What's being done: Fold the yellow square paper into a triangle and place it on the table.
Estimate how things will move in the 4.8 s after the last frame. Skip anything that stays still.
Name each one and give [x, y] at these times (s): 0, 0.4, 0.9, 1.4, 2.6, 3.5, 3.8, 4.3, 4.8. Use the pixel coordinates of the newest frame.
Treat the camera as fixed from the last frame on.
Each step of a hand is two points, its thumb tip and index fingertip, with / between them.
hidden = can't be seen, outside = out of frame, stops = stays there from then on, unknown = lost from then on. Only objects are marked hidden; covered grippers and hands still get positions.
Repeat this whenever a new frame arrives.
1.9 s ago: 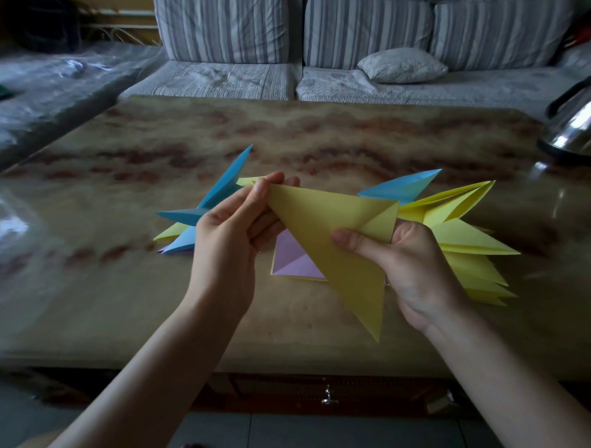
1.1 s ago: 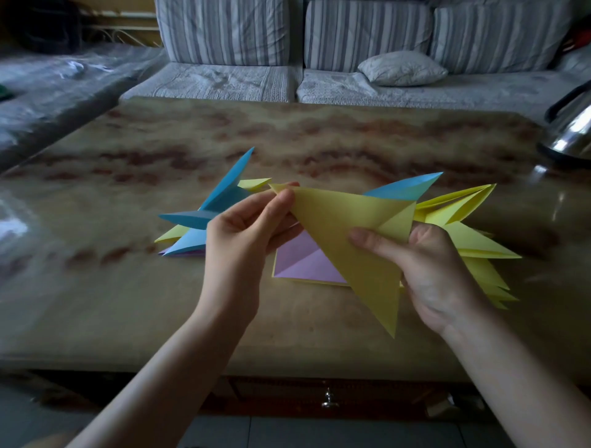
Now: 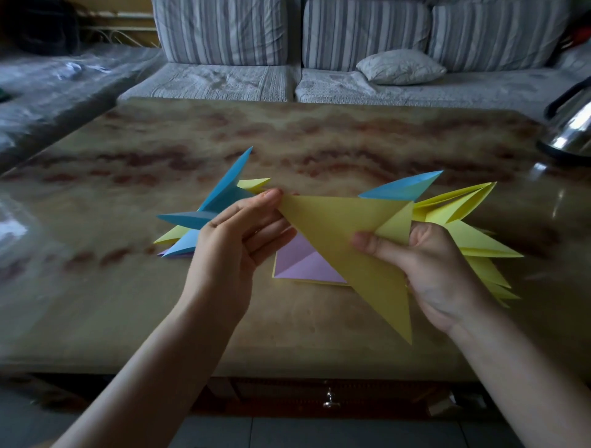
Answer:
yellow square paper: [364, 242] [363, 240] [363, 234] [368, 233] [362, 228] [330, 232] [338, 220] [354, 220] [355, 242]
left hand: [277, 199]/[282, 192] [335, 247]/[323, 225] [336, 244]/[330, 229] [304, 217]/[295, 197] [333, 236]/[336, 247] [307, 226]/[311, 224] [317, 220]/[329, 230] [331, 239]/[332, 222] [325, 229]/[333, 217]
right hand: [356, 241]/[348, 221] [355, 236]/[354, 222] [342, 266]/[334, 254] [340, 267]/[342, 250] [333, 259]/[335, 245] [353, 258]/[333, 220] [347, 253]/[347, 249] [348, 235]/[366, 204] [357, 228]/[351, 213]

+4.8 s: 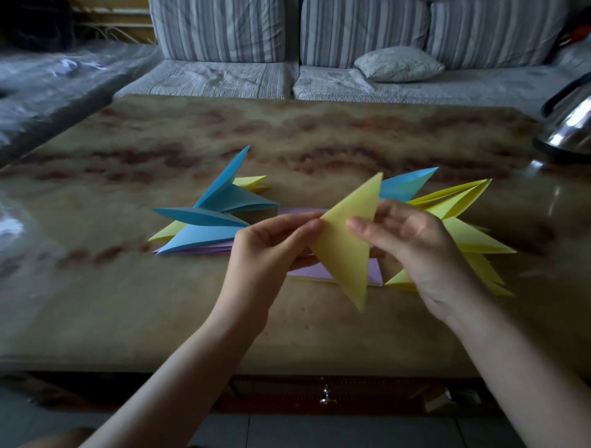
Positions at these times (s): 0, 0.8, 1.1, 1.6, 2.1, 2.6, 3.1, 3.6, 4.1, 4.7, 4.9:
yellow square paper: [349, 238] [333, 245] [334, 255] [338, 262] [350, 281] [352, 271] [350, 265] [382, 228] [349, 263] [433, 237] [439, 245]
purple square paper: [316, 270] [316, 270] [316, 270] [316, 270] [316, 270] [316, 270] [316, 270] [316, 270] [316, 270] [316, 270] [329, 241]
left hand: [319, 226]/[327, 214] [330, 226]/[334, 225] [336, 234]/[336, 232] [336, 227]/[339, 226] [349, 243]/[352, 247] [345, 239]/[349, 244] [325, 252]/[333, 260] [276, 255]/[290, 265] [324, 246]/[327, 231] [330, 284]/[330, 233] [321, 282]/[325, 241]
right hand: [351, 224]/[345, 210] [378, 207]/[372, 200] [360, 225]/[357, 215] [353, 229]/[353, 230] [329, 229]/[329, 230] [342, 228]/[337, 229] [338, 221]/[342, 225] [386, 188]/[388, 194] [336, 223]/[336, 227] [443, 224]/[441, 213] [446, 246]/[448, 237]

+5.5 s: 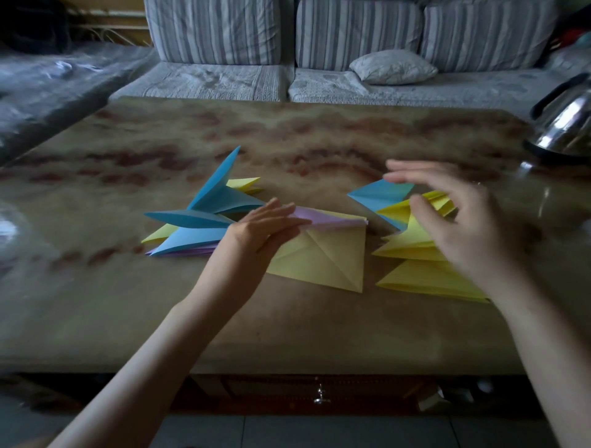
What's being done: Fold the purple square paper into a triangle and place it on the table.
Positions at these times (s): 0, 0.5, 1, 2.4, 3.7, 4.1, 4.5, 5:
purple square paper: [319, 219] [315, 197] [305, 214] [312, 225] [312, 221] [315, 218] stops
left hand: [297, 232]/[309, 209] [289, 215]/[252, 166] [298, 221]/[290, 195] [305, 227]/[303, 201] [296, 218]/[303, 203] [294, 219]/[308, 221] [299, 222]/[311, 219] [295, 221]/[307, 215]
right hand: [411, 199]/[386, 176] [355, 208]/[358, 209] [318, 238]/[320, 228] [338, 213]/[340, 209] [346, 207]/[347, 205] [352, 205]/[352, 207] stops

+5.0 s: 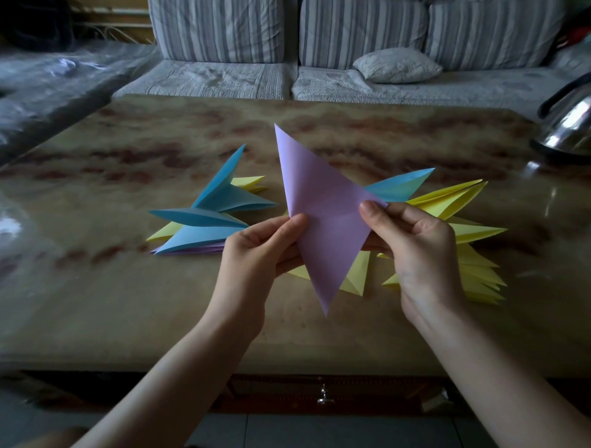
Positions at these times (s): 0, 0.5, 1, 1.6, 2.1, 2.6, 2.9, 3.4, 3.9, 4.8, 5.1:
purple square paper: [327, 214] [325, 211] [305, 228] [316, 306] [302, 313] [278, 305] [277, 305] [295, 312] [308, 316] [339, 302] [338, 302]
left hand: [302, 220]/[314, 214] [299, 216]/[311, 211] [289, 203]/[295, 201] [321, 267]/[326, 269] [314, 274]/[315, 276] [298, 273]/[296, 271] [289, 270]/[294, 272] [306, 278]/[308, 279] [316, 281]/[319, 284] [264, 273]/[271, 284] [262, 269]/[268, 285]
right hand: [362, 204]/[362, 207] [362, 200]/[364, 205] [349, 209]/[369, 181] [319, 261]/[318, 259] [327, 270]/[329, 276] [356, 257]/[356, 269] [361, 253]/[364, 265] [319, 258]/[318, 257] [317, 271]/[322, 275] [353, 264]/[356, 267] [351, 266]/[353, 268]

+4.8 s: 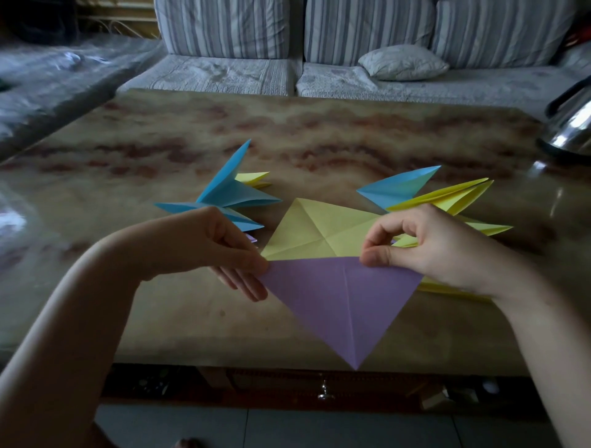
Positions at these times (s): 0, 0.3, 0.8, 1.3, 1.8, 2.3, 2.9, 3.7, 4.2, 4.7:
purple square paper: [344, 297] [342, 298] [354, 248] [330, 219] [341, 237] [336, 207] [334, 236] [341, 228] [345, 226] [344, 243]
left hand: [269, 267]/[275, 279] [267, 264]/[272, 280] [269, 236]/[275, 246] [307, 228]/[298, 210] [312, 236]/[316, 211] [313, 244]/[328, 227] [302, 199]/[305, 183] [299, 199]/[306, 184] [298, 201]/[305, 187] [323, 223]/[324, 216]
right hand: [358, 260]/[361, 264] [356, 262]/[358, 265] [380, 222]/[379, 229] [367, 205]/[361, 208] [359, 236]/[343, 222] [368, 225]/[355, 215] [347, 227]/[345, 206] [346, 224]/[342, 214] [364, 200]/[357, 193] [352, 207]/[347, 204]

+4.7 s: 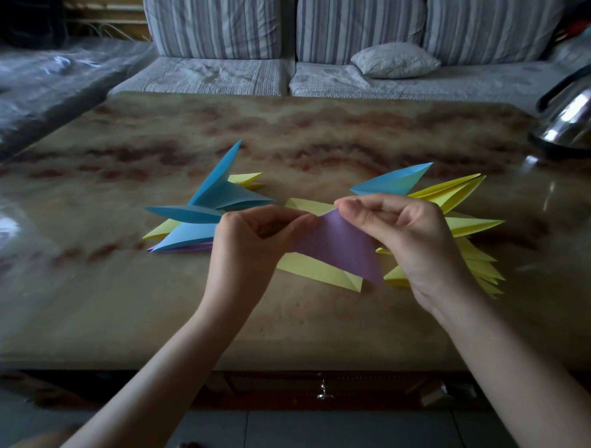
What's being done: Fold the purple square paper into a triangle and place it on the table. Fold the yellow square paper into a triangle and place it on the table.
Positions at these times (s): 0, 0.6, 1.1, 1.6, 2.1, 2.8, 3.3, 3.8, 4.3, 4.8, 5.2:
purple square paper: [336, 243] [341, 241] [336, 248] [318, 264] [307, 260] [279, 244] [278, 245] [221, 243] [216, 257] [188, 253] [188, 253]
yellow square paper: [319, 270] [319, 270] [319, 270] [319, 270] [319, 270] [319, 270] [319, 270] [319, 270] [312, 238] [304, 198] [278, 201]
left hand: [315, 223]/[316, 215] [316, 221]/[319, 214] [312, 226]/[317, 223] [320, 216]/[319, 218] [307, 211]/[307, 217] [272, 193]/[274, 196] [265, 196]/[267, 202] [219, 202]/[214, 207] [219, 213]/[215, 210] [296, 207]/[290, 199] [284, 194]/[291, 191]
right hand: [343, 206]/[339, 203] [340, 219]/[342, 214] [342, 217]/[338, 221] [317, 228]/[308, 235] [322, 239]/[314, 248] [334, 255]/[322, 264] [339, 261]/[328, 273] [320, 263]/[315, 246] [314, 276]/[317, 255] [350, 210]/[346, 205] [301, 246]/[299, 231]

